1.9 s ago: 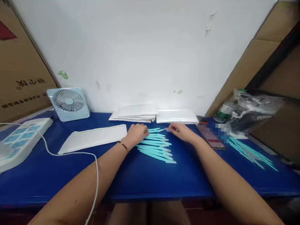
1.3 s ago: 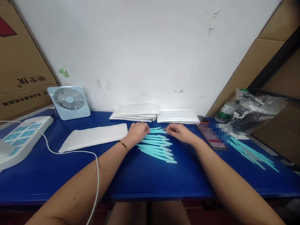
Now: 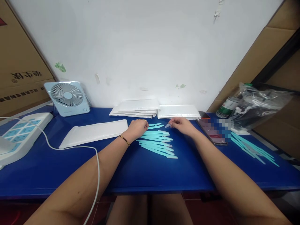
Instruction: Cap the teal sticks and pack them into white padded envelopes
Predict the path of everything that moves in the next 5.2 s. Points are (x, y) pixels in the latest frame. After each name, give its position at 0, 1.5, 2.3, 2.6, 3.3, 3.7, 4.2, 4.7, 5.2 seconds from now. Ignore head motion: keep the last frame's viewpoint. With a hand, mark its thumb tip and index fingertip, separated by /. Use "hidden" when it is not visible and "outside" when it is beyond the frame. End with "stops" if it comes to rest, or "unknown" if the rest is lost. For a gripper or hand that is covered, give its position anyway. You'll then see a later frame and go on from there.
bunch of teal sticks: (157, 142) (160, 142) (161, 142) (161, 141) (160, 140) (159, 129) (160, 134) (155, 125) (169, 116)
left hand: (147, 127)/(148, 129) (159, 134)/(156, 127) (161, 137)/(159, 126) (158, 153)/(159, 127) (158, 141)/(156, 137) (155, 132)/(153, 128) (155, 133)/(160, 124) (131, 105)/(144, 106) (135, 137)/(129, 131)
right hand: (170, 124)/(169, 125) (174, 125)/(171, 124) (166, 125)/(162, 126) (164, 144)/(160, 124) (164, 144)/(160, 138) (169, 117)/(164, 114) (161, 136)/(161, 128) (165, 133)/(164, 133) (168, 123)/(169, 123)

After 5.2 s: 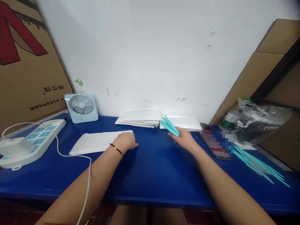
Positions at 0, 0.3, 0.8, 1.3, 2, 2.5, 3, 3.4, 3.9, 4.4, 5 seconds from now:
bunch of teal sticks: (171, 127) (173, 125) (174, 128) (181, 124) (172, 136) (171, 135) (170, 135) (169, 136) (166, 137) (154, 112) hidden
white padded envelope: (102, 142) (133, 151) (148, 159) (143, 139) (141, 137) (141, 137) (141, 136) (142, 135) (139, 138) (146, 126) (154, 124)
left hand: (138, 146)/(132, 140) (153, 187)/(162, 164) (155, 166)/(155, 135) (153, 150)/(155, 137) (150, 145)/(153, 127) (149, 144)/(153, 128) (149, 142)/(154, 128) (149, 142)/(153, 127) (153, 147)/(157, 130) (154, 129)/(149, 115) (148, 124)/(147, 106)
right hand: (170, 134)/(171, 134) (171, 134)/(172, 132) (178, 134)/(177, 132) (183, 131)/(184, 130) (178, 141)/(178, 140) (180, 140)/(179, 138) (178, 140)/(177, 139) (178, 139)/(176, 137) (174, 138)/(173, 137) (155, 118)/(147, 107) (159, 104)/(158, 102)

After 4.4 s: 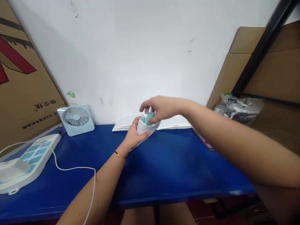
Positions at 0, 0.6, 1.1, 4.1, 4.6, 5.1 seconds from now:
white padded envelope: (143, 130) (151, 127) (164, 169) (176, 118) stops
white padded envelope: (128, 122) (128, 122) (128, 122) (140, 135) (148, 146) (147, 135)
left hand: (150, 132)/(145, 119) (145, 129)/(142, 112) (158, 219)/(165, 202) unknown
right hand: (150, 122)/(142, 112) (152, 110)/(151, 108) (167, 206)/(166, 203) (159, 131)/(155, 129) (173, 156)/(165, 152) (172, 166)/(168, 137)

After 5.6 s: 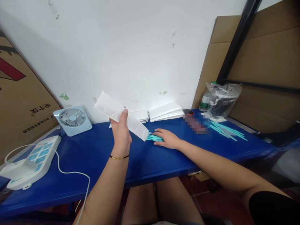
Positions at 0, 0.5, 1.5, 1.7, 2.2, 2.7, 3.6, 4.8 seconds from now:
white padded envelope: (122, 116) (117, 92) (116, 138) (116, 138) (108, 140) stops
left hand: (126, 111)/(120, 106) (129, 106)/(116, 94) (148, 125)/(148, 129) (143, 127)/(145, 124) (133, 131)/(132, 122) (146, 128)/(146, 131) (147, 130)/(148, 131) (145, 132)/(145, 131)
right hand: (155, 144)/(152, 134) (155, 139)/(152, 127) (161, 127)/(162, 126) (161, 128)/(161, 128) (160, 128)/(160, 129) (161, 125)/(162, 128) (162, 129)/(162, 129) (163, 130)/(163, 130)

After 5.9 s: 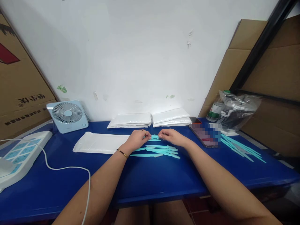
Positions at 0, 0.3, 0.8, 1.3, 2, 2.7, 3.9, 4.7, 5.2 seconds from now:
bunch of teal sticks: (158, 148) (158, 148) (158, 148) (158, 148) (158, 148) (156, 150) (153, 145) stops
left hand: (151, 137)/(151, 138) (146, 136)/(146, 137) (154, 142)/(152, 143) (148, 136)/(147, 138) (151, 142)/(150, 142) (156, 142)/(156, 138) (156, 150)/(156, 150) (160, 151)/(157, 151) (151, 152)/(150, 146)
right hand: (159, 135)/(159, 138) (167, 131)/(166, 133) (169, 147)/(168, 147) (166, 137)/(167, 138) (161, 139)/(161, 141) (169, 149)/(168, 148) (169, 150)/(167, 150) (170, 157)/(169, 157) (171, 138)/(170, 139)

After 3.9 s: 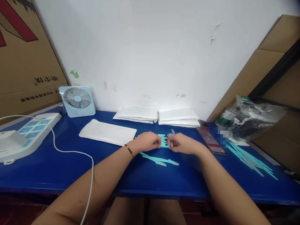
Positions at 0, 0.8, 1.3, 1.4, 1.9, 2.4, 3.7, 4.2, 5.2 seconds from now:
bunch of teal sticks: (162, 145) (162, 145) (162, 145) (162, 145) (162, 145) (162, 145) (160, 140) (164, 149) (158, 150)
left hand: (160, 147)/(159, 147) (164, 149)/(161, 148) (154, 148)/(153, 142) (152, 157)/(152, 152) (153, 154)/(152, 153) (155, 128)/(154, 134) (163, 147)/(159, 130) (171, 159)/(167, 142) (156, 132)/(156, 133)
right hand: (173, 149)/(171, 148) (174, 156)/(172, 156) (177, 138)/(176, 138) (174, 138)/(174, 140) (166, 158)/(166, 155) (178, 126)/(176, 124) (175, 124)/(176, 126) (172, 130)/(172, 131) (179, 140)/(175, 138)

